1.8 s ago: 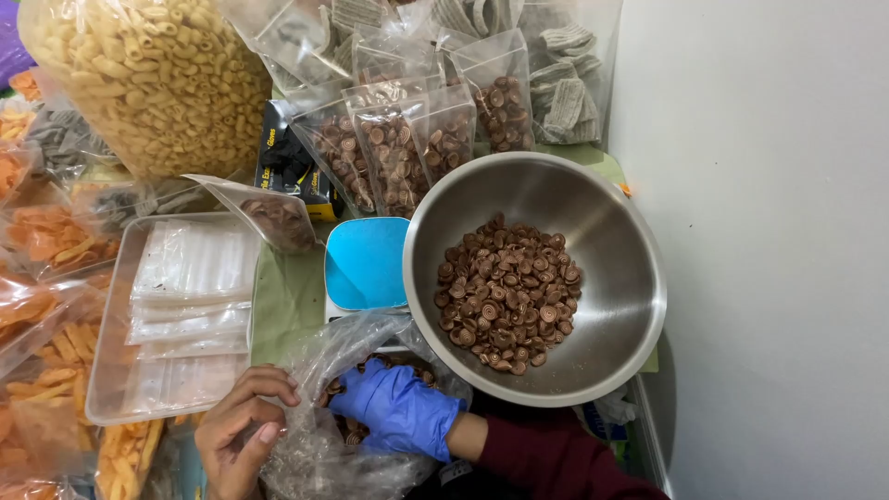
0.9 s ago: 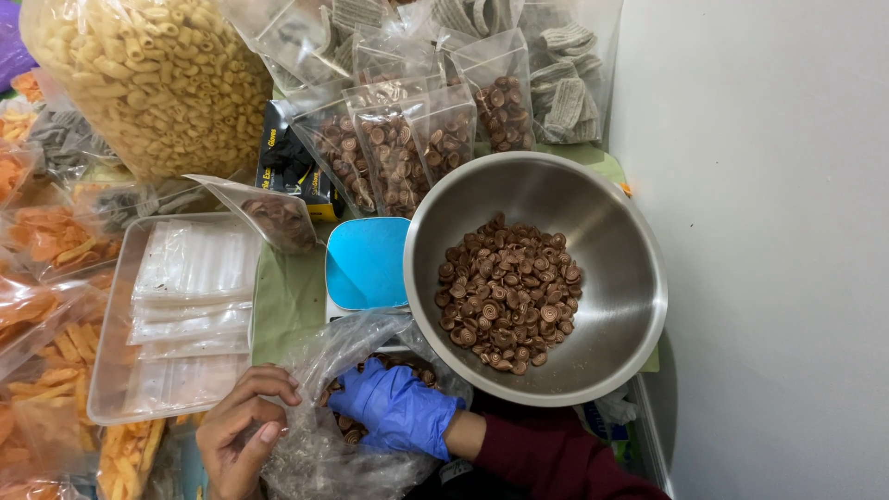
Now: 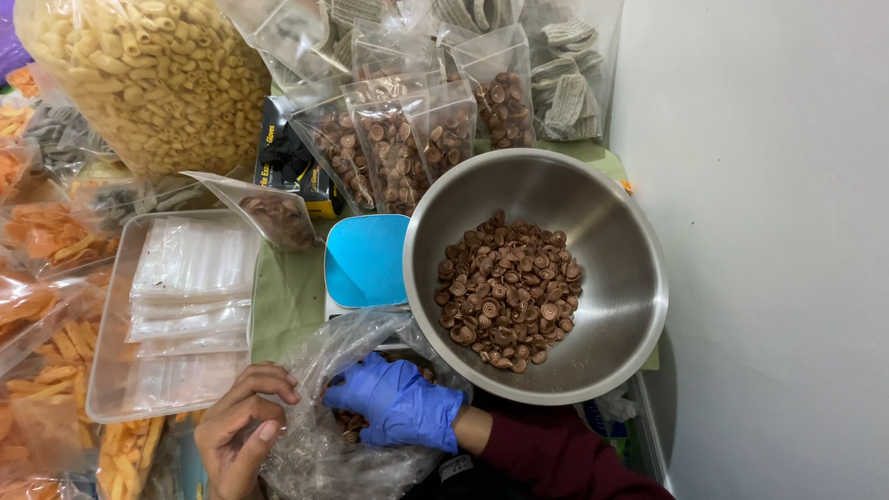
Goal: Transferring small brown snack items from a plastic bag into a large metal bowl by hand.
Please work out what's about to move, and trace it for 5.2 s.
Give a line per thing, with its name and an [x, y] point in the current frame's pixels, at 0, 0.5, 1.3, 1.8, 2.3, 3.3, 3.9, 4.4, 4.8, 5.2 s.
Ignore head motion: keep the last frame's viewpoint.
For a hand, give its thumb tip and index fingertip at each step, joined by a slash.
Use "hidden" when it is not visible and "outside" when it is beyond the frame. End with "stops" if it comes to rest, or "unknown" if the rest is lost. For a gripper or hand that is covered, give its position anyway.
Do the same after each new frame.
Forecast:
handful of brown round snacks: hidden [353, 422] [358, 413] [397, 364] [530, 300] [554, 298] [545, 294] [540, 289] stops
right hand: [355, 432]/[317, 400] [351, 440]/[327, 401] [358, 430]/[334, 409] [375, 380]/[365, 347] [535, 273]/[528, 252] [561, 268]/[561, 248] [561, 264]/[556, 252] stops

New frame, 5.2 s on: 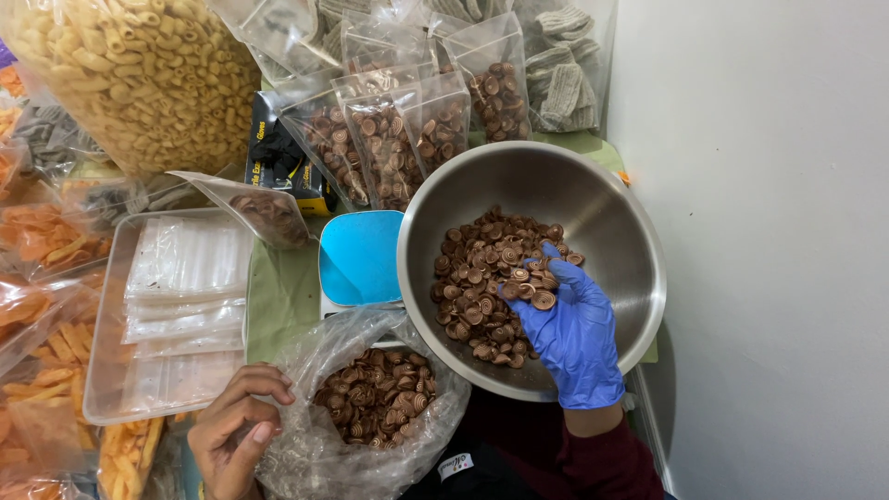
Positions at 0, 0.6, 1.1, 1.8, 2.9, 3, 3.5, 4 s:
right hand: [553, 261]/[546, 244] [553, 263]/[550, 246] [551, 261]/[547, 246] [539, 269]/[528, 229] [478, 303]/[479, 268] [471, 304]/[474, 265] [379, 417]/[358, 398] [367, 441]/[333, 400]

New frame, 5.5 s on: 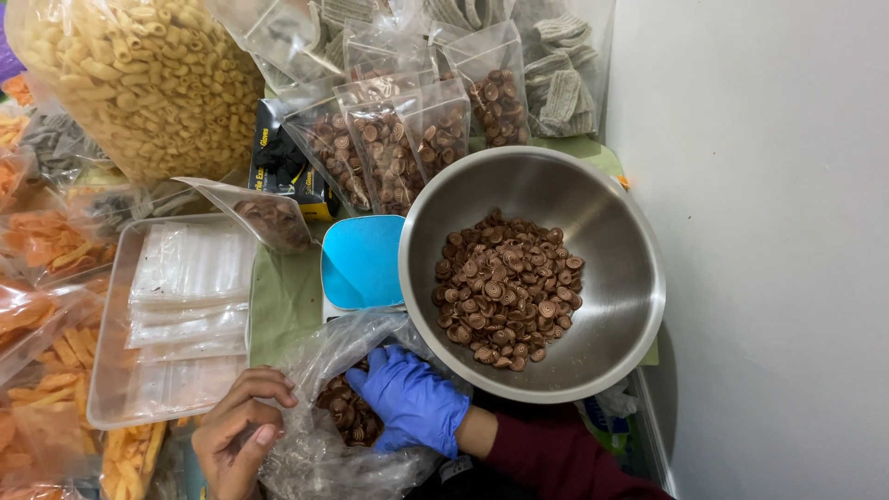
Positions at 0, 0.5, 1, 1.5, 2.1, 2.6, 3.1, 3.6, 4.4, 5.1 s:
right hand: [369, 460]/[353, 367] [369, 459]/[355, 377] [371, 468]/[356, 375] [368, 458]/[311, 377] [371, 448]/[312, 379] [368, 448]/[318, 381] [367, 447]/[316, 376] [344, 457]/[313, 378] [353, 441]/[311, 377] [346, 442]/[322, 382]

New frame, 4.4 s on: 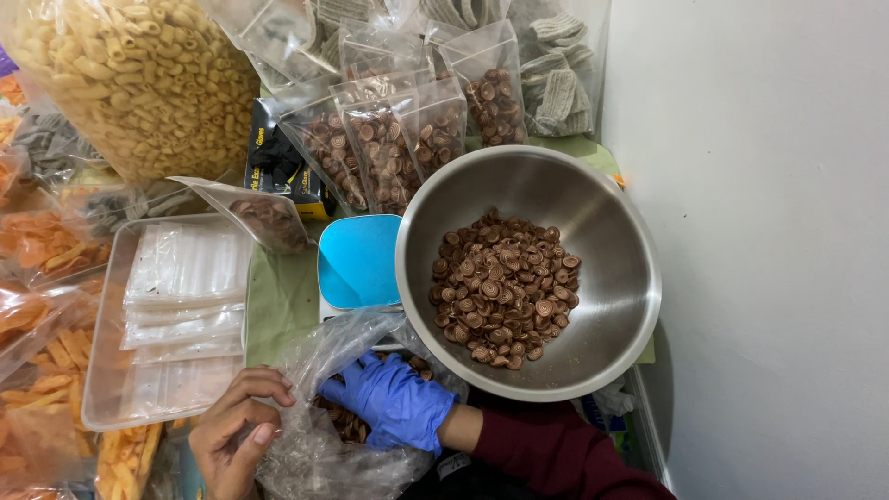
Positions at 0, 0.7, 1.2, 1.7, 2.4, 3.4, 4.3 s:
handful of brown round snacks: hidden hidden hidden hidden hidden [351, 411] [445, 314]
right hand: [350, 442]/[308, 377] [343, 442]/[319, 382] [367, 439]/[328, 392] [356, 430]/[326, 399] [359, 419]/[328, 398] [357, 418]/[353, 418] [436, 345]/[452, 318]

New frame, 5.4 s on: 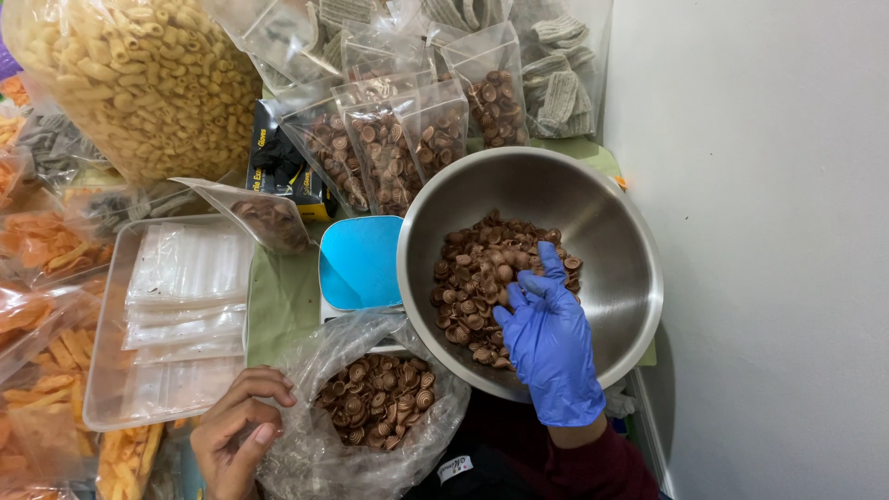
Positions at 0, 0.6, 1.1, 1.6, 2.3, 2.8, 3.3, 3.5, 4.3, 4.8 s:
right hand: [525, 281]/[543, 243] [375, 433]/[352, 424] [373, 454]/[346, 377] [395, 445]/[359, 391] [394, 435]/[357, 391] [378, 433]/[402, 381] [382, 393]/[395, 372] [380, 428]/[387, 370] [388, 441]/[364, 415] [357, 437]/[343, 399]

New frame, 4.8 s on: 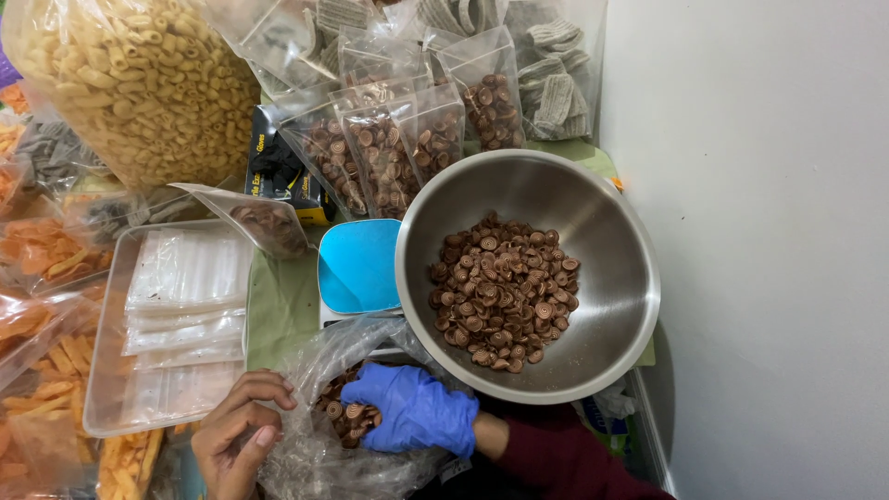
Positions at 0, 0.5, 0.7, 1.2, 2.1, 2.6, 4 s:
handful of brown round snacks: [360, 418] [395, 392] [458, 345] [510, 301] [495, 291] hidden hidden
right hand: [357, 440]/[343, 402] [385, 409]/[371, 392] [442, 358]/[430, 336] [499, 317]/[500, 289] [500, 300]/[494, 273] [493, 300]/[489, 283] [347, 465]/[306, 387]

